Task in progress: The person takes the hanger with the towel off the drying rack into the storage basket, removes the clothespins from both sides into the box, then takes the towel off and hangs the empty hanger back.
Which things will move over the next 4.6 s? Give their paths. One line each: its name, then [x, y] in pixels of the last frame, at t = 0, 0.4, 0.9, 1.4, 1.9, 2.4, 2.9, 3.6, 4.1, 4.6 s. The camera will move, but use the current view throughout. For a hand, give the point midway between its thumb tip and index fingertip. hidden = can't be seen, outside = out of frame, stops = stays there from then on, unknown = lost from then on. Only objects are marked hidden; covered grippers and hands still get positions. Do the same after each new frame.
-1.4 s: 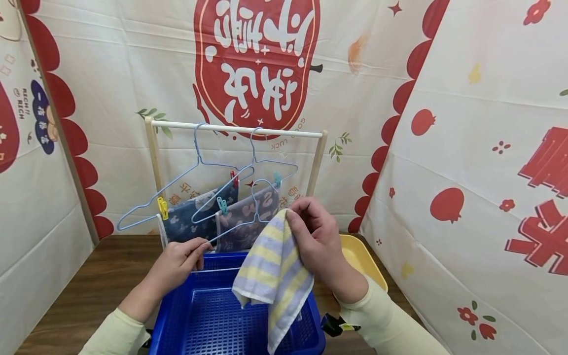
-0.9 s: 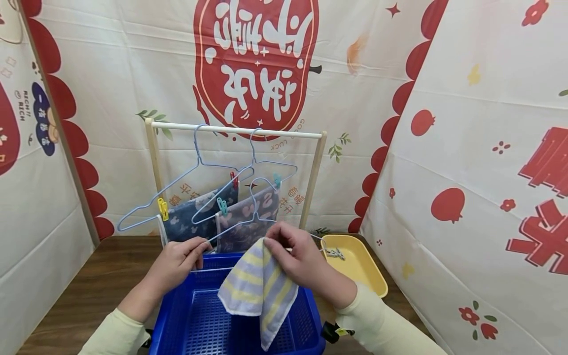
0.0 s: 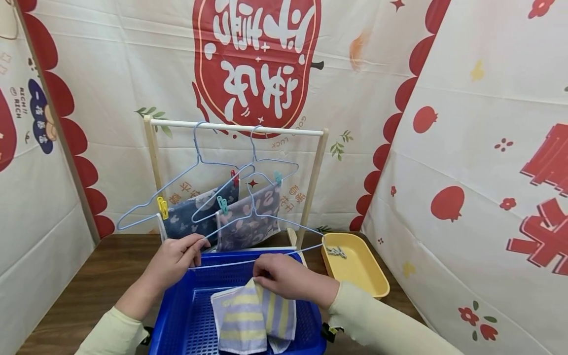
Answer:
light blue wire hanger: [255, 224] [255, 224] [256, 224] [256, 223] [253, 218] [252, 216] [250, 213] [256, 182] [276, 164] [289, 160]
left hand: [215, 245] [215, 245] [215, 245] [213, 245] [212, 241] [211, 240] [208, 237] [217, 206] [242, 189] [263, 185]
right hand: [264, 281] [264, 287] [266, 289] [268, 289] [286, 268] [301, 268] [306, 271] stops

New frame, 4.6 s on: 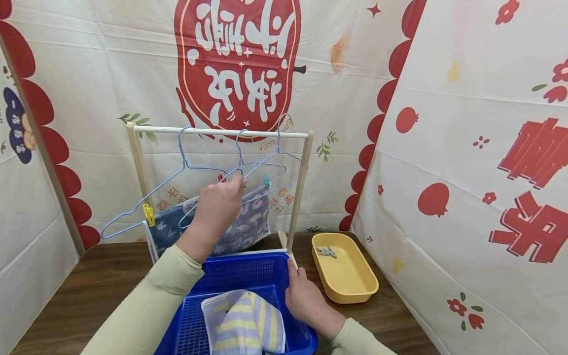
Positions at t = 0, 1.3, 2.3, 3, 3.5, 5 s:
light blue wire hanger: [275, 161] [287, 175] stops
light blue wire hanger: [240, 170] [240, 170] [240, 170] [240, 170] [240, 173] [219, 163]
gray towel with pink letters: [247, 223] [247, 223] [247, 223] [247, 223] [238, 222] [225, 220]
teal clothespin: [210, 209] [210, 209] [210, 209] [210, 209] [211, 210] [188, 206]
left hand: [250, 186] [267, 200] [261, 196] [218, 192] [213, 200] [185, 194]

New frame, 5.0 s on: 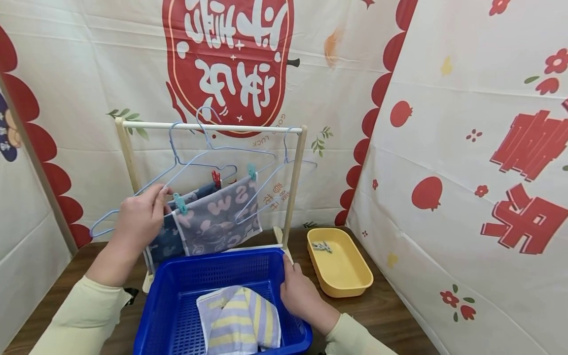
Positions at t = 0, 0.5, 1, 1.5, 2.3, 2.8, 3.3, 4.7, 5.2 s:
light blue wire hanger: [211, 160] [194, 159] [189, 162] [197, 177] [220, 204] [236, 217] [239, 222] [241, 227] [240, 228]
gray towel with pink letters: [217, 217] [199, 222] [192, 232] [193, 248] [204, 272] [213, 285] [217, 288] [216, 294] [215, 293]
teal clothespin: [252, 173] [244, 177] [245, 185] [252, 206] [267, 235] [277, 243] [277, 245] [279, 246] [278, 254]
teal clothespin: [180, 203] [153, 208] [136, 214] [140, 227] [163, 244] [181, 253] [188, 258] [190, 263] [189, 263]
left hand: [178, 192] [148, 194] [133, 198] [139, 210] [164, 230] [183, 240] [190, 247] stops
right hand: [292, 268] [292, 268] [292, 268] [292, 267] [292, 268] [292, 267] [294, 264] [284, 243] [281, 249]

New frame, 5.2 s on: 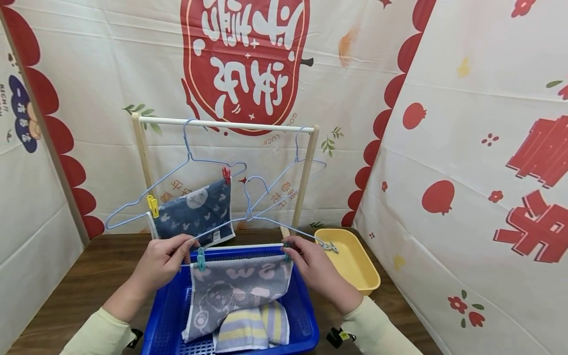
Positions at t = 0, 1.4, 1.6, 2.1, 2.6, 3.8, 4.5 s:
teal clothespin: [288, 252] [295, 253] [295, 252] [320, 230] [330, 228] hidden hidden
right hand: [291, 248] [301, 238] [299, 241] [323, 224] [337, 225] [352, 243] [354, 244]

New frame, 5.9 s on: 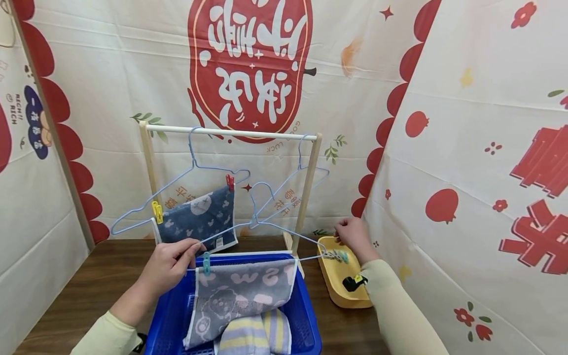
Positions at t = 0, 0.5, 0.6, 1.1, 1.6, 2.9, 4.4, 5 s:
gray towel with pink letters: [239, 296] [238, 295] [238, 295] [234, 298] [229, 300] [228, 302] [230, 299] [237, 295]
teal clothespin: [207, 263] [205, 262] [205, 262] [204, 263] [205, 261] [209, 266] [224, 255] [274, 231]
right hand: [347, 230] [316, 221] [300, 230] [242, 255] [216, 259] [214, 260] [229, 256] [278, 234]

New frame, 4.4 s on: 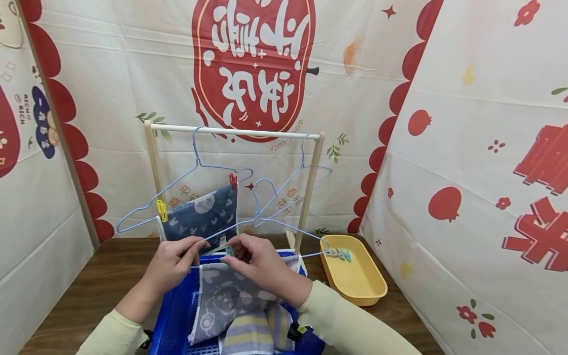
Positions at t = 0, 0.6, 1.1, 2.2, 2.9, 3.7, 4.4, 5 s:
teal clothespin: [229, 252] [278, 229] [322, 209] [333, 243] [329, 258] [332, 260] [332, 260] hidden
right hand: [233, 254] [282, 232] [328, 211] [342, 246] [343, 261] [339, 252] [337, 226] [301, 227]

